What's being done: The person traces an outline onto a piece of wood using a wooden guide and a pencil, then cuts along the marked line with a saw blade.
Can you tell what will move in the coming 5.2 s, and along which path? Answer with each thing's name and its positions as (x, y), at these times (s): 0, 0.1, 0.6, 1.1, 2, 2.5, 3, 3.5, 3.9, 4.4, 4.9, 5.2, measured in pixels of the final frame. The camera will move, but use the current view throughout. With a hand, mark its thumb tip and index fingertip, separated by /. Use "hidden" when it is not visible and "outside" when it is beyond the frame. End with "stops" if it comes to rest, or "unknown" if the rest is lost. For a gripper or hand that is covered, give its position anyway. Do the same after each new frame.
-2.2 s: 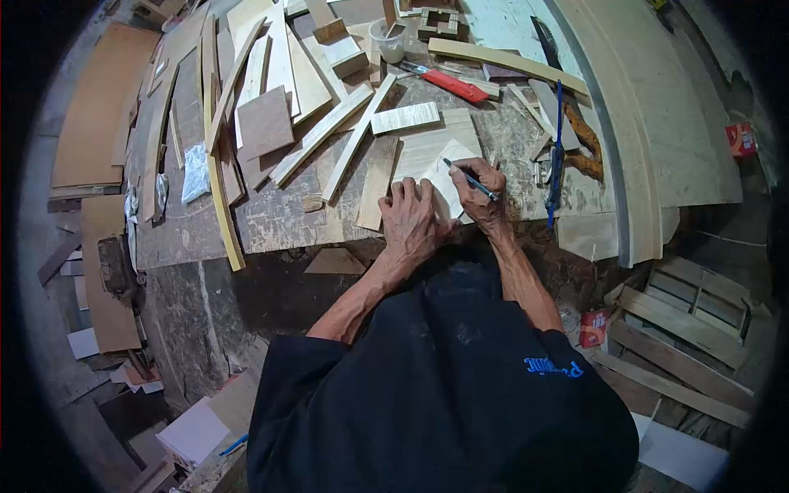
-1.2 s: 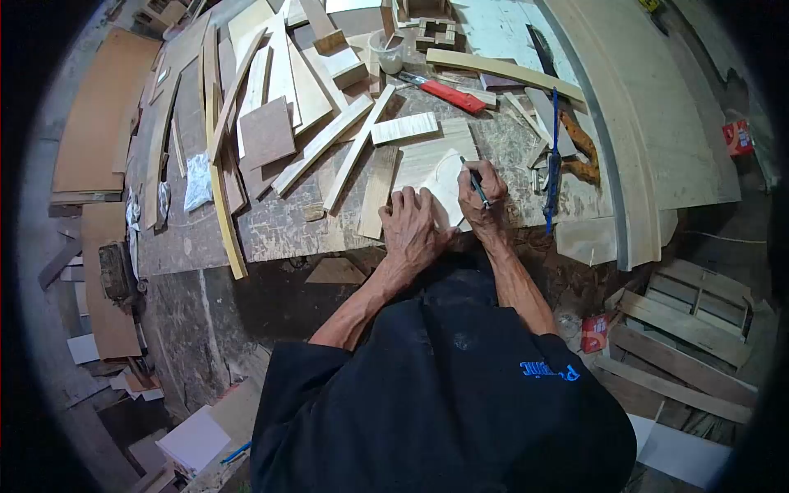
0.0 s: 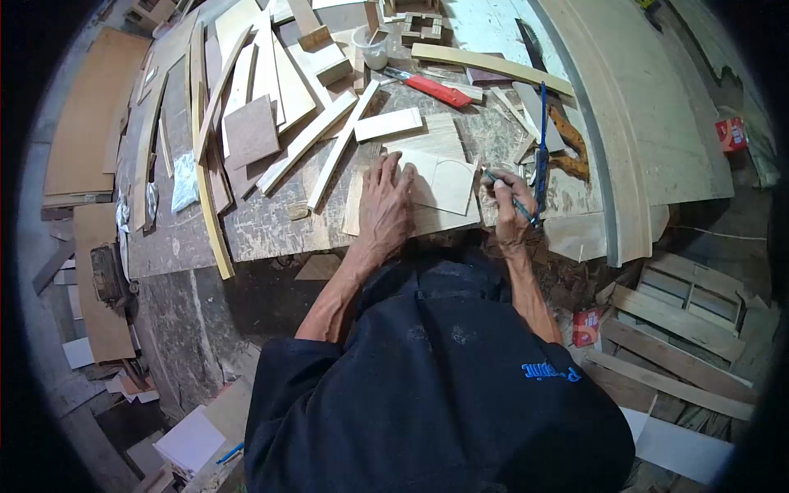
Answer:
dark green pencil: (512, 198) (511, 190) (510, 176) (509, 174) (476, 181) (471, 182) (468, 183) (469, 182) (490, 184) (513, 167) (511, 153) (503, 150)
left hand: (408, 199)/(411, 167) (422, 205)/(417, 170) (434, 212)/(410, 173) (435, 211)/(412, 172) (434, 210)/(410, 173) (435, 210)/(411, 174) (435, 212)/(410, 174) (434, 211)/(410, 174) (435, 211)/(411, 174) (440, 209)/(415, 171) (440, 202)/(419, 160) (433, 203)/(412, 159)
right hand: (499, 181)/(494, 172) (495, 174)/(489, 168) (491, 169)/(483, 167) (491, 171)/(481, 168) (457, 171)/(457, 163) (453, 173)/(453, 170) (449, 173)/(450, 169) (451, 174)/(453, 170) (472, 165)/(471, 158) (498, 160)/(496, 165) (495, 166)/(504, 186) (490, 166)/(500, 184)

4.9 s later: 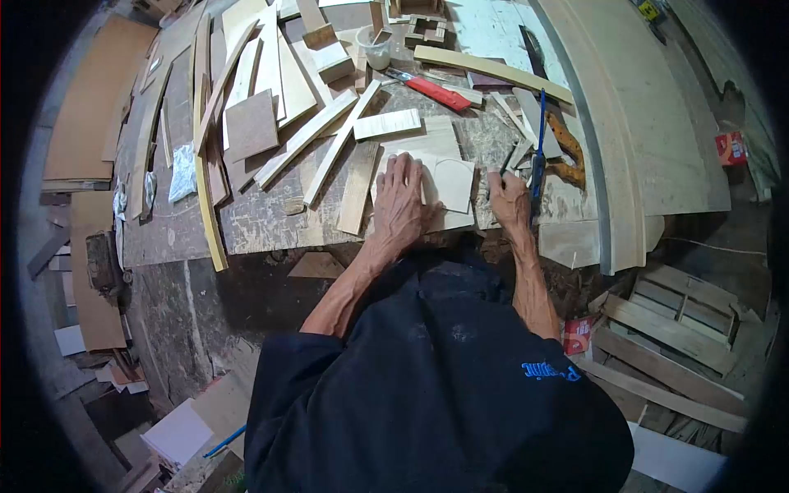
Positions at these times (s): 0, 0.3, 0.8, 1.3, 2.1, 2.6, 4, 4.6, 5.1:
thin pale plywood piece with drawn arch: (432, 180) (430, 180) (432, 180) (438, 180) (454, 171) (458, 171) (469, 169) stops
blue saw blade with handle: (539, 161) (539, 161) (539, 161) (539, 161) (543, 130) (547, 166) (487, 205) stops
left hand: (435, 203)/(416, 161) (428, 204)/(409, 159) (427, 208)/(405, 163) (428, 209)/(423, 158) (454, 200)/(438, 154) (457, 198)/(442, 154) (453, 173)/(452, 148) (453, 155)/(445, 146) (456, 154)/(447, 143)
right hand: (491, 170)/(500, 190) (486, 169)/(496, 188) (482, 172)/(491, 186) (492, 165)/(506, 171) (515, 144)/(521, 144) (541, 176)/(548, 179) (495, 249)/(499, 220) (489, 251)/(490, 224) (492, 258)/(504, 222)

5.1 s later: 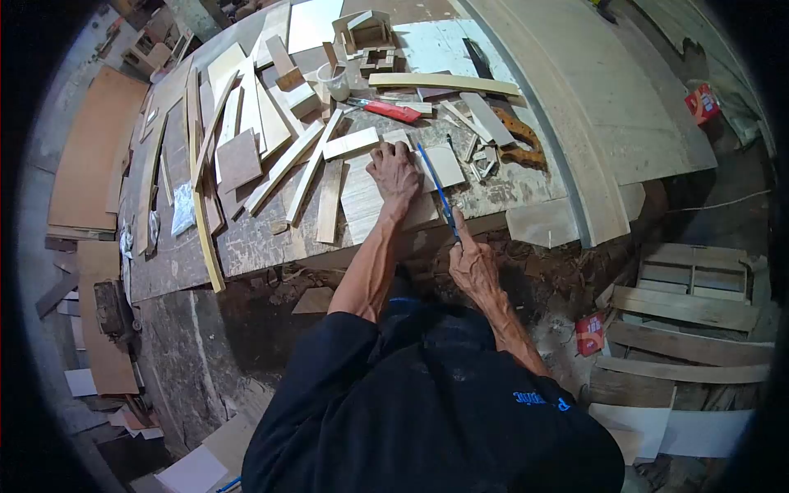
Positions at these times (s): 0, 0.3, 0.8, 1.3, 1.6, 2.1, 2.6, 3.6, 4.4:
left hand: (413, 159)/(404, 151) (415, 158)/(404, 153) (414, 160)/(408, 152) (415, 160)/(407, 152) (416, 160)/(409, 153) (414, 175)/(408, 159) stops

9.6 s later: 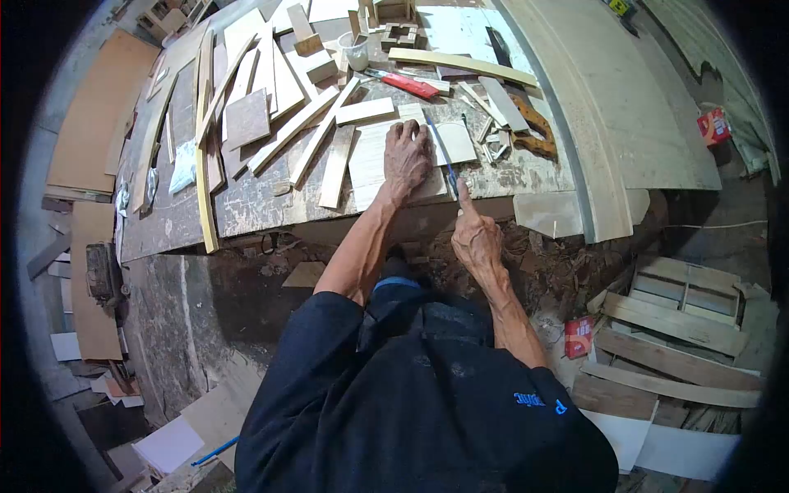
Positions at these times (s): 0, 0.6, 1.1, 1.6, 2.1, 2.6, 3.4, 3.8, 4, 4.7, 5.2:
blue saw blade with handle: (450, 169) (448, 164) (447, 166) (442, 155) (445, 159) (447, 162) (440, 153) (446, 165) (441, 156) (447, 162) (442, 157)
right hand: (463, 225)/(464, 182) (462, 224)/(464, 182) (458, 224)/(463, 181) (453, 214)/(459, 169) (455, 218)/(460, 173) (456, 214)/(461, 173) (453, 202)/(459, 161) (460, 217)/(460, 176) (455, 201)/(457, 158) (457, 208)/(460, 163) (454, 201)/(457, 157)

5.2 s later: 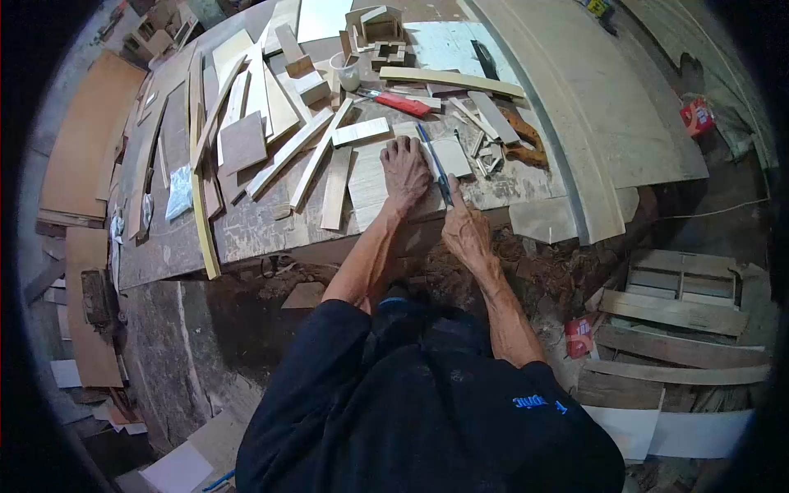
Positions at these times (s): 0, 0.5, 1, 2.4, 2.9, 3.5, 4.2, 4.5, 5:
right hand: (454, 216)/(454, 174) (455, 214)/(453, 173) (466, 228)/(466, 185) (453, 209)/(451, 170) (463, 228)/(462, 189) (456, 211)/(454, 173) (459, 217)/(459, 175) (456, 211)/(455, 171) (464, 219)/(460, 180)

